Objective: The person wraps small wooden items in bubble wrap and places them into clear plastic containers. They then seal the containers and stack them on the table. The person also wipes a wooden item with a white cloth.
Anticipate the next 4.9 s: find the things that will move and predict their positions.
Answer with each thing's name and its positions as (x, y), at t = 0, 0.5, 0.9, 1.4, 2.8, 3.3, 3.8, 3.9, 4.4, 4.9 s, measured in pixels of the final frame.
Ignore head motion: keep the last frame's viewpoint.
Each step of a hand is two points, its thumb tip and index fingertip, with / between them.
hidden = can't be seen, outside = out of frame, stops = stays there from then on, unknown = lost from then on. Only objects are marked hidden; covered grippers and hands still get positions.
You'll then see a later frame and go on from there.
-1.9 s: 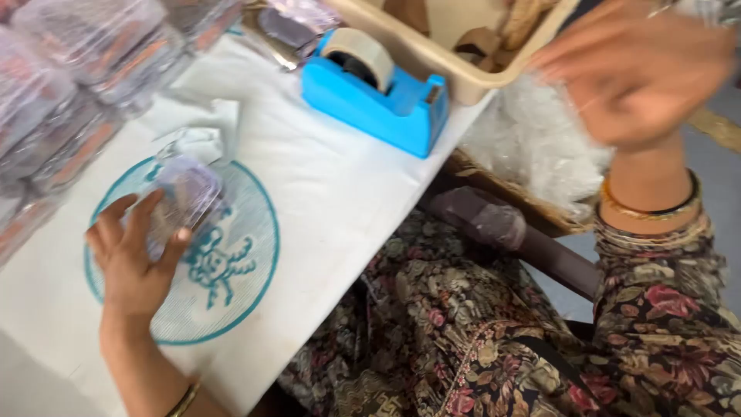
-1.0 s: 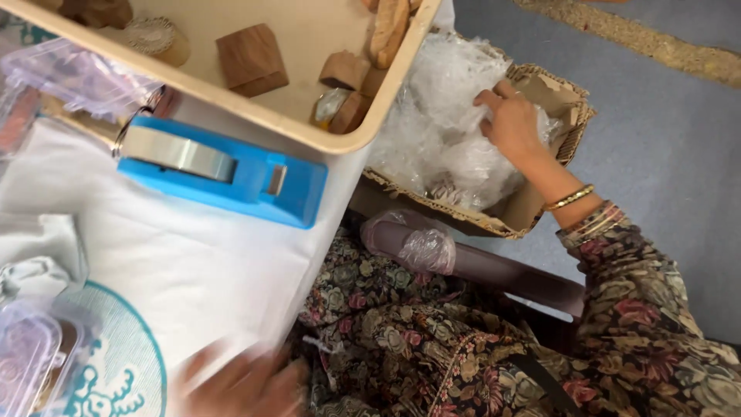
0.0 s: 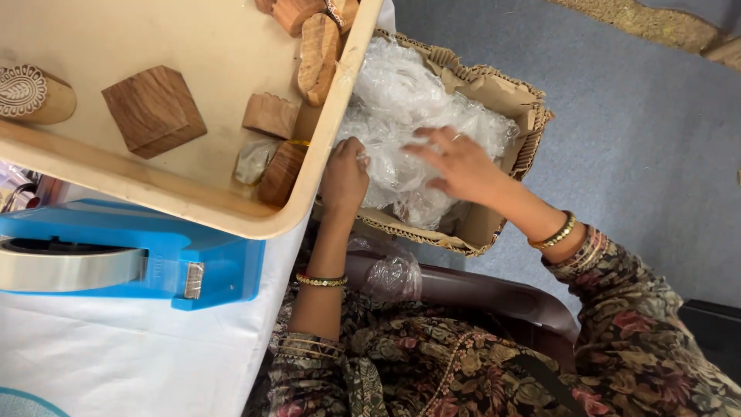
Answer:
small crumpled bubble wrap piece: hidden hidden hidden hidden hidden hidden (425, 132) (461, 91) (467, 91) (527, 52)
heap of bubble wrap scraps: (417, 133) (419, 134) (424, 133) (423, 130) (417, 138) (415, 153) (416, 158) (431, 152) (422, 158) (417, 154)
left hand: (366, 160)/(359, 152) (351, 152)/(345, 144) (349, 150)/(344, 149) (352, 150)/(346, 140) (396, 184)/(399, 174) (401, 185)/(415, 156) (385, 183)/(395, 142) (384, 182)/(389, 147) (409, 201)/(427, 157) (402, 183)/(405, 162)
right hand: (429, 182)/(406, 146) (438, 205)/(416, 204) (477, 191)/(467, 192) (428, 204)/(400, 189) (445, 173)/(423, 173) (430, 208)/(421, 180) (440, 134)/(433, 118) (478, 96)/(474, 88) (484, 96)/(496, 94) (528, 93)/(533, 73)

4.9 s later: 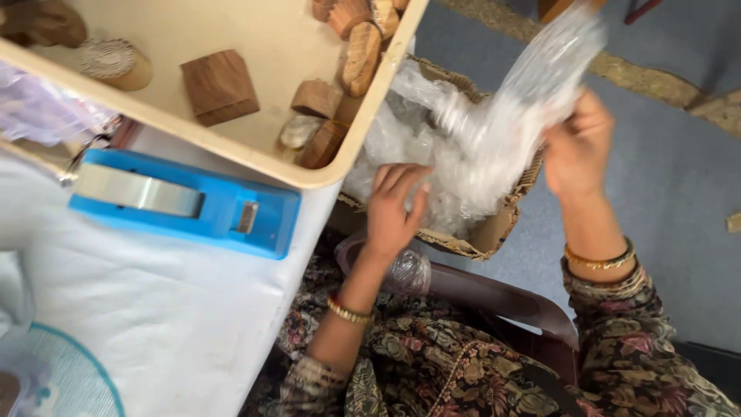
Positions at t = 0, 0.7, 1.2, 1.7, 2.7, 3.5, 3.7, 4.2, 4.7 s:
small crumpled bubble wrap piece: (544, 81) (296, 362) outside outside outside (413, 175) hidden hidden hidden
heap of bubble wrap scraps: (440, 162) (437, 179) (437, 179) (437, 179) (437, 179) (437, 179) (460, 125) (459, 129) (453, 129)
left hand: (424, 187)/(428, 168) (233, 395)/(239, 374) outside outside outside outside outside outside outside
right hand: (543, 116)/(549, 98) (316, 347)/(301, 321) outside outside outside (450, 192)/(428, 192) (446, 196)/(432, 192) (431, 179)/(416, 175) (429, 94)/(423, 83)

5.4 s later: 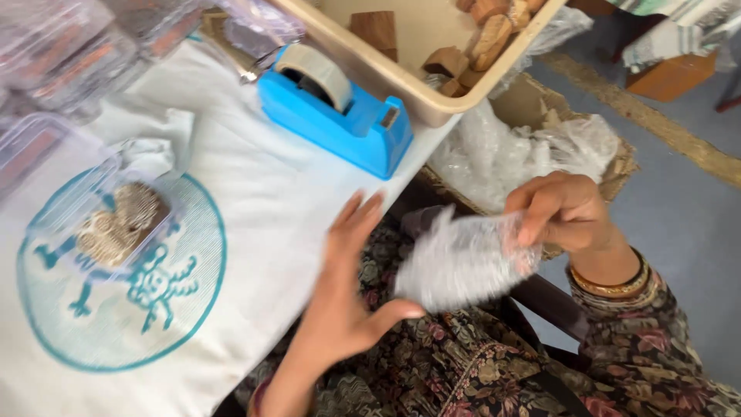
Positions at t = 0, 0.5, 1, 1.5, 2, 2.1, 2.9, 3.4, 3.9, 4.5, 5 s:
clear bubble wrap sheet: (465, 261) (224, 266) outside (111, 321) (203, 283) (183, 291) (115, 315) (90, 302) (99, 300) (109, 298) (93, 309)
left hand: (425, 301)/(382, 207) (166, 352)/(143, 288) outside outside/(22, 291) (233, 323)/(205, 313) (208, 320)/(214, 295) outside outside outside outside (131, 287)/(144, 277)
right hand: (526, 231)/(523, 229) (275, 146)/(268, 118) (58, 96)/(57, 85) (103, 214)/(101, 201) (135, 219)/(146, 209) (137, 209)/(145, 203) (87, 262)/(39, 244) (99, 195)/(106, 184) (101, 199)/(108, 189) (107, 207)/(111, 197) (82, 193)/(74, 163)

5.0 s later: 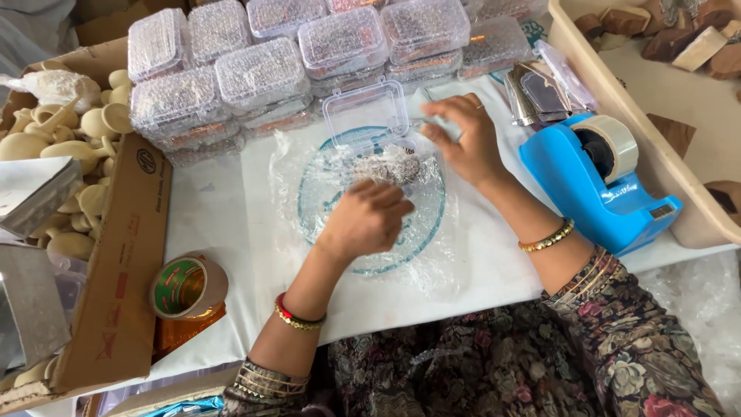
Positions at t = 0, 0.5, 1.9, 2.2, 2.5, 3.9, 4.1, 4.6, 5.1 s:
clear plastic container with carved wooden stamps: (383, 169) (392, 173) (434, 82) (477, 51) (405, 112) (367, 176) (363, 177) (363, 179) (355, 177)
clear bubble wrap sheet: (368, 208) (375, 213) (381, 173) (382, 172) (374, 182) (350, 180) (350, 180) (349, 174) (351, 181)
left hand: (392, 211)/(404, 209) (409, 248)/(439, 232) (402, 249)/(423, 204) (400, 255)/(417, 204) (402, 218)/(407, 176) (294, 180)/(260, 139) (253, 174)/(227, 136) (319, 179)/(318, 171) (255, 169)/(233, 122)
right hand: (415, 137)/(419, 118) (408, 113)/(404, 80) (428, 131)/(429, 63) (453, 106)/(474, 42) (397, 164)/(400, 93) (370, 210)/(357, 163) (374, 209)/(353, 164) (377, 206)/(353, 165) (369, 201)/(351, 164)

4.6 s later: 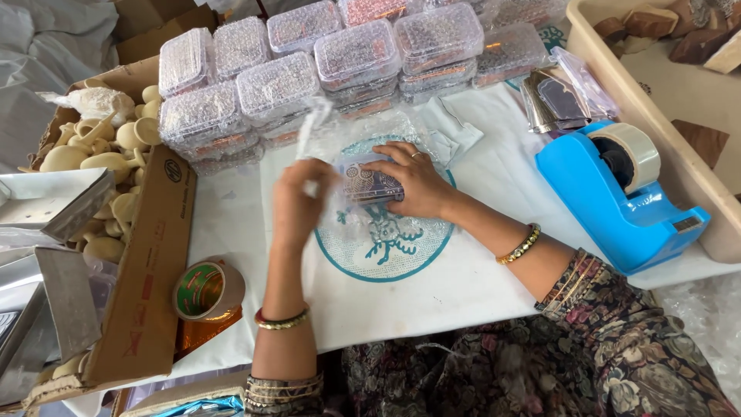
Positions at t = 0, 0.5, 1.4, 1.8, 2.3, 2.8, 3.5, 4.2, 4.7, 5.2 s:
clear plastic container with carved wooden stamps: (374, 181) (366, 179) (364, 183) (356, 184) (365, 189) (364, 183) (377, 176) (361, 176) (362, 189) (362, 189)
clear bubble wrap sheet: (361, 176) (362, 183) (362, 185) (363, 193) (363, 193) (363, 193) (363, 193) (362, 198) (357, 200) (355, 191)
left hand: (331, 181)/(330, 174) (270, 171)/(250, 128) (395, 234)/(402, 232) (314, 188)/(296, 171) (344, 211)/(347, 195) (348, 211)/(337, 187) (349, 213)/(326, 180) (362, 254)/(380, 225) (355, 267)/(365, 239) (329, 213)/(340, 203)
right hand: (388, 207)/(365, 168) (380, 203)/(362, 166) (377, 209)/(361, 171) (400, 171)/(380, 152) (390, 211)/(363, 185) (372, 205)/(366, 162) (392, 193)/(381, 147) (390, 184)/(368, 170) (403, 210)/(370, 194) (377, 253)/(355, 199)

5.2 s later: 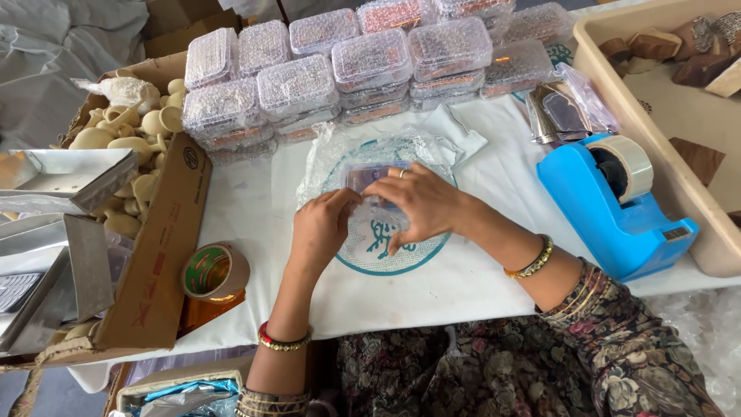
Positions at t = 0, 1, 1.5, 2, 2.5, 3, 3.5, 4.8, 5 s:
clear plastic container with carved wooden stamps: (376, 188) (388, 178) (388, 175) (385, 180) (388, 190) (389, 185) (391, 188) (387, 192) (386, 192)
clear bubble wrap sheet: (370, 188) (384, 172) (386, 171) (382, 175) (383, 183) (377, 179) (370, 177) (380, 188) (377, 188)
left hand: (344, 209)/(355, 200) (366, 168)/(365, 171) (371, 167)/(366, 137) (378, 203)/(371, 149) (363, 180)/(364, 174) (393, 209)/(408, 197) (388, 208)/(410, 200) (365, 192)/(372, 186) (371, 204)/(381, 177)
right hand: (387, 251)/(369, 197) (397, 197)/(402, 188) (398, 193)/(402, 188) (405, 190)/(411, 183) (405, 197)/(414, 187) (407, 190)/(413, 183) (383, 149)/(385, 144) (402, 219)/(399, 194) (401, 218)/(397, 195)

